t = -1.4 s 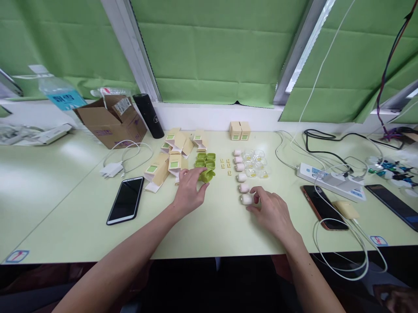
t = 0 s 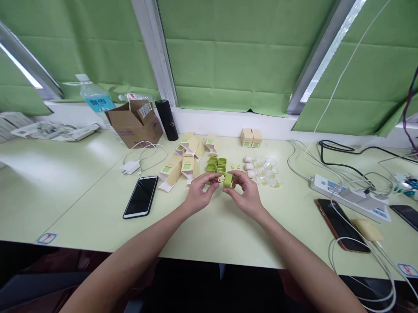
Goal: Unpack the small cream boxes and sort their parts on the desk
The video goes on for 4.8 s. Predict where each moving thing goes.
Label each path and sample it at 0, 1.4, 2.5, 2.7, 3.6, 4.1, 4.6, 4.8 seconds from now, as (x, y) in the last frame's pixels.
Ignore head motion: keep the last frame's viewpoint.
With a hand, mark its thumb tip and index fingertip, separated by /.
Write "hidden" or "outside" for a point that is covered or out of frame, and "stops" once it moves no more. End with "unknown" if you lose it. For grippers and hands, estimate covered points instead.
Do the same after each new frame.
green square plastic cap: (228, 180) (225, 185) (221, 184) (222, 187) (213, 178) (214, 178) (216, 178) (218, 179)
small yellow clip: (221, 179) hidden hidden hidden (235, 180) stops
left hand: (219, 183)/(221, 176) (224, 186)/(222, 187) (228, 197)/(224, 179) (228, 198)/(225, 181) (216, 184)/(213, 173) (218, 184)/(214, 173) stops
right hand: (224, 188)/(228, 174) (223, 192)/(223, 178) (229, 187)/(225, 187) (229, 188)/(224, 189) (241, 180)/(238, 184) (241, 176)/(237, 177) (225, 182)/(221, 186) (226, 181)/(224, 186)

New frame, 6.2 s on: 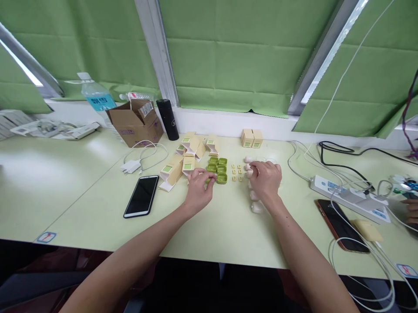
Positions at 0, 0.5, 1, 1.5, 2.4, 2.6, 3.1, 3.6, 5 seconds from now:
small cream box with green label: (247, 138) (247, 138) (247, 138) (246, 136) (244, 137) (244, 138) (233, 140) (217, 186) (217, 180)
left hand: (212, 180)/(216, 181) (217, 188)/(219, 193) (220, 189)/(219, 196) (222, 190)/(221, 196) (221, 189)/(220, 196) (220, 188)/(218, 195) (214, 182)/(216, 178) (211, 194)/(222, 172) (216, 187)/(221, 174)
right hand: (257, 168)/(249, 168) (271, 160)/(267, 159) (253, 148)/(252, 140) (242, 147)/(245, 137) (236, 147)/(239, 141) (238, 148)/(239, 144) (234, 154)/(229, 142) (225, 206)/(210, 191) (219, 188)/(225, 168)

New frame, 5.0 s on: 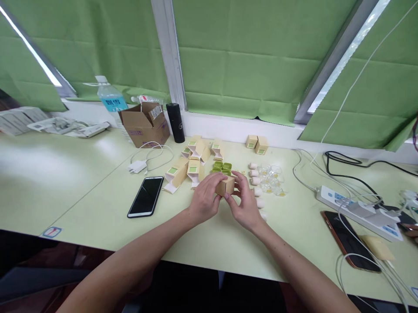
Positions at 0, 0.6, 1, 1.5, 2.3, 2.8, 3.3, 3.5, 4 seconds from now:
small cream box with green label: (225, 185) (228, 188) (228, 186) (228, 185) (226, 185) (228, 187) (222, 175) (216, 169) (213, 172)
green square plastic cap: hidden hidden hidden (226, 184) (225, 185) (234, 183) (243, 180) (241, 182) (228, 200)
clear plastic cover: hidden hidden hidden hidden hidden hidden (235, 182) (234, 185) (226, 205)
left hand: (220, 192)/(227, 179) (221, 194)/(231, 183) (223, 192)/(226, 184) (223, 192)/(228, 177) (218, 191)/(224, 180) (221, 193)/(235, 184) (210, 184)/(218, 168) (211, 179)/(211, 163) (214, 175)/(210, 163)
right hand: (223, 193)/(230, 173) (230, 193)/(236, 173) (249, 185)/(250, 171) (250, 187)/(237, 183) (241, 193)/(234, 197) (233, 189)/(232, 190) (248, 176)/(250, 181) (244, 179)/(246, 183) (233, 196)/(231, 197)

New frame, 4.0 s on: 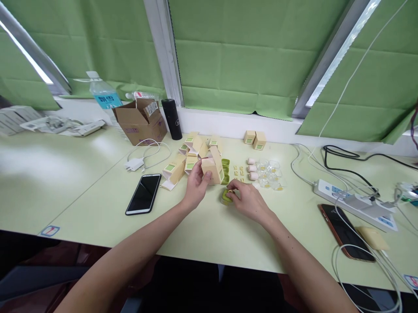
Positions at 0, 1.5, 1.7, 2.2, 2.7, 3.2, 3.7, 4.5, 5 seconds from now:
small cream box with green label: (211, 168) (233, 172) (231, 174) (236, 171) (235, 170) (230, 173) (232, 174) (210, 146) (233, 143)
left hand: (212, 171)/(207, 159) (224, 190)/(221, 168) (224, 189)/(221, 168) (223, 188)/(220, 169) (218, 185)/(219, 173) (229, 195)/(221, 172) (223, 184)/(222, 171) (207, 151)/(202, 163) (231, 139)/(226, 143)
right hand: (231, 192)/(229, 192) (228, 182)/(233, 173) (226, 183)/(233, 174) (237, 173)/(238, 174) (235, 176)/(238, 173) (232, 179)/(234, 176) (233, 177)/(237, 171) (242, 179)/(243, 174) (222, 205)/(219, 207)

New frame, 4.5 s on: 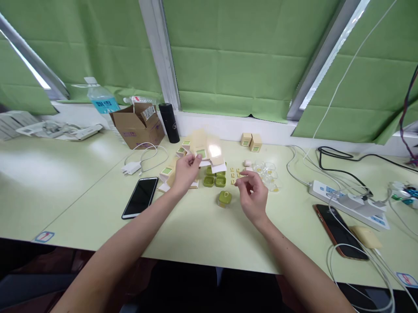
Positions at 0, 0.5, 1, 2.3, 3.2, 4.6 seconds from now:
small cream box with green label: (206, 150) (230, 145) (227, 152) stops
green square plastic cap: (225, 198) (225, 198) (225, 198) (231, 184) (208, 171) (212, 172)
clear plastic cover: (223, 203) hidden hidden (224, 195) (223, 197) (265, 196)
left hand: (203, 154)/(198, 166) (228, 142)/(223, 146) (222, 141)/(219, 146) (226, 205)/(225, 182) (211, 179)/(205, 166) (216, 180)/(209, 170)
right hand: (238, 181)/(239, 176) (219, 207)/(216, 209) (221, 203)/(220, 208) (234, 180)/(236, 183) (230, 203)/(227, 206) (206, 199)/(202, 202)

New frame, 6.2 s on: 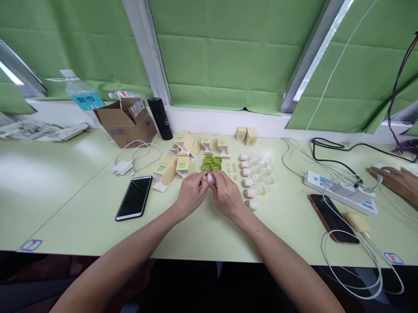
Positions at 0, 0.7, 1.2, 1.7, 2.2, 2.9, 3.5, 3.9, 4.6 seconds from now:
green square plastic cap: hidden (208, 174) (208, 175) (209, 176) (214, 176) (216, 180) stops
pale pink egg-shaped piece: (211, 178) (235, 162) (238, 192) (237, 192) hidden hidden (232, 194) (232, 194) hidden
left hand: (205, 177)/(213, 176) (210, 180)/(209, 167) (210, 181)/(209, 168) (210, 181)/(210, 169) (213, 182)/(213, 168) (212, 179)/(214, 190) (211, 179)/(214, 189) (214, 180)/(212, 189) (207, 174)/(216, 182)
right hand: (211, 181)/(206, 174) (232, 166)/(234, 159) (238, 197)/(236, 192) (239, 197)/(235, 186) (220, 184)/(217, 167) (217, 188)/(214, 172) (217, 190)/(215, 175) (217, 190)/(213, 176) (219, 187)/(216, 172)

